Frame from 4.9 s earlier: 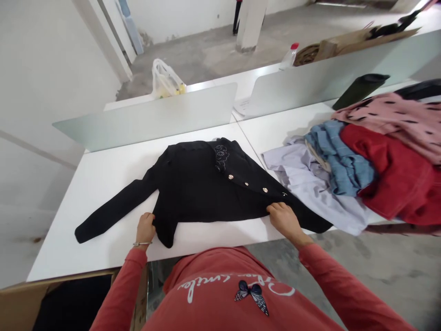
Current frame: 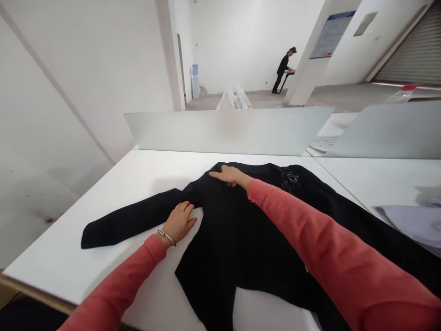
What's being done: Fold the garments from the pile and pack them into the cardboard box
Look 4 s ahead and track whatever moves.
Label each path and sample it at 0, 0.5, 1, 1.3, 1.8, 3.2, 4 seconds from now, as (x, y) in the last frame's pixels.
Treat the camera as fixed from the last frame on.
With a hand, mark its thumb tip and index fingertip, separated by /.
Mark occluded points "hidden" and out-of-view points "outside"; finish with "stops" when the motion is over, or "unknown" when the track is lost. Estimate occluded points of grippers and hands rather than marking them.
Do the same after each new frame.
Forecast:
black jacket with gold buttons: (260, 225) (252, 225) (259, 219) (261, 221) (261, 211) (259, 225) (261, 229)
left hand: (195, 219)/(196, 209) (191, 196)/(192, 190) (215, 210)/(218, 194) (201, 216)/(203, 203) (185, 239)/(195, 227) (178, 270)/(192, 254) (192, 185)/(190, 175)
right hand: (212, 176)/(221, 175) (230, 163)/(228, 161) (231, 156)/(230, 154) (232, 161)/(228, 152) (243, 213)/(239, 213) (251, 202)/(251, 193) (253, 189)/(252, 183)

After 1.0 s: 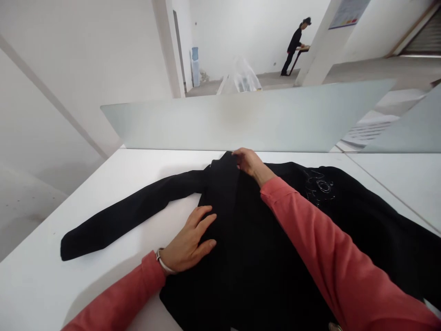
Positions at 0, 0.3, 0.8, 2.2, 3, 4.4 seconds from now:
black jacket with gold buttons: (272, 244) (275, 245) (277, 239) (274, 259) (275, 259) (275, 248)
left hand: (211, 239)/(216, 216) (192, 245)/(196, 225) (167, 288)/(182, 267) outside/(176, 314) (182, 200)/(180, 185) (147, 228)/(148, 232)
right hand: (234, 156)/(233, 154) (237, 161)/(231, 150) (252, 253)/(246, 250) (264, 227)/(263, 211) (265, 202)/(263, 192) (218, 181)/(215, 185)

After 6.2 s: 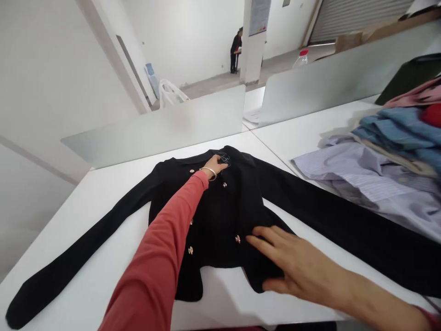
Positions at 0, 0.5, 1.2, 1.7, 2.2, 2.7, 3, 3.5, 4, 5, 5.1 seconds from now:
black jacket with gold buttons: (210, 207) (210, 208) (198, 208) (194, 210) (198, 211) (199, 212) (202, 211) (202, 209) (199, 208) (198, 212) (199, 212)
left hand: (227, 167)/(222, 159) (218, 152)/(215, 152) (207, 163)/(204, 162) (201, 168)/(199, 162) (196, 205)/(194, 199) (195, 203)/(197, 198) (198, 204)/(199, 196) (202, 206)/(203, 195) (202, 206)/(203, 193) (186, 197)/(194, 194) (186, 192)/(193, 191)
right hand: (264, 269)/(249, 240) (254, 274)/(246, 263) (211, 278)/(209, 283) (202, 287)/(204, 287) (192, 169)/(193, 165) (197, 166)/(196, 169) (195, 168)/(195, 169) (198, 169)/(196, 168) (217, 285)/(216, 273) (224, 278)/(226, 281) (226, 287)/(228, 287)

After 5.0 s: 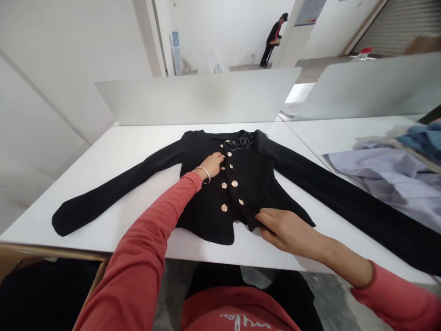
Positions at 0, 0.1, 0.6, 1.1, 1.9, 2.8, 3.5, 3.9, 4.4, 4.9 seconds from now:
left hand: (218, 164)/(224, 163) (218, 160)/(223, 160) (219, 143)/(224, 139) (216, 139)/(216, 142) (223, 143)/(224, 142) (220, 158)/(224, 151) (223, 193)/(222, 188) (224, 233)/(220, 231) (229, 232)/(227, 231) (229, 236)/(227, 236)
right hand: (258, 228)/(258, 232) (259, 235)/(259, 236) (241, 144)/(238, 140) (235, 145)/(232, 143) (237, 143)/(229, 141) (230, 147)/(224, 143) (253, 238)/(254, 228) (257, 231)/(258, 236) (244, 229)/(240, 234) (251, 240)/(251, 246)

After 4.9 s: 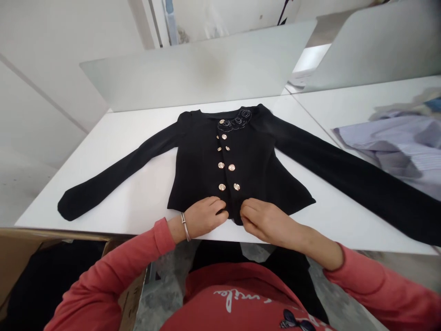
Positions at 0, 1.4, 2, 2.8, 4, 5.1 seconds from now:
black jacket with gold buttons: (225, 157) (228, 157) (231, 153) (237, 153) (230, 162) (228, 161)
left hand: (224, 216)/(223, 216) (225, 215)/(225, 212) (226, 197)/(226, 194) (235, 212)/(232, 200) (271, 147)/(264, 140) (273, 154)/(267, 143)
right hand: (245, 218)/(246, 224) (240, 210)/(239, 212) (309, 195)/(308, 185) (333, 206)/(319, 198) (280, 145)/(281, 149) (338, 143)/(332, 147)

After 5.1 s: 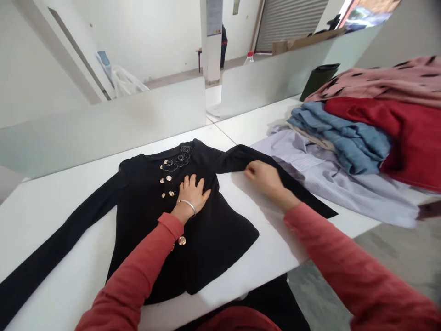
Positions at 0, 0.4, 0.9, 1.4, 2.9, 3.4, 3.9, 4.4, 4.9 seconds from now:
left hand: (209, 190)/(203, 180) (211, 193)/(207, 169) (213, 194)/(213, 173) (212, 194)/(216, 176) (224, 153)/(224, 146) (198, 140)/(203, 145) (99, 172)/(127, 173) (94, 207)/(85, 211) (128, 215)/(125, 205)
right hand: (249, 171)/(248, 173) (280, 174)/(284, 174) (290, 78)/(290, 75) unknown

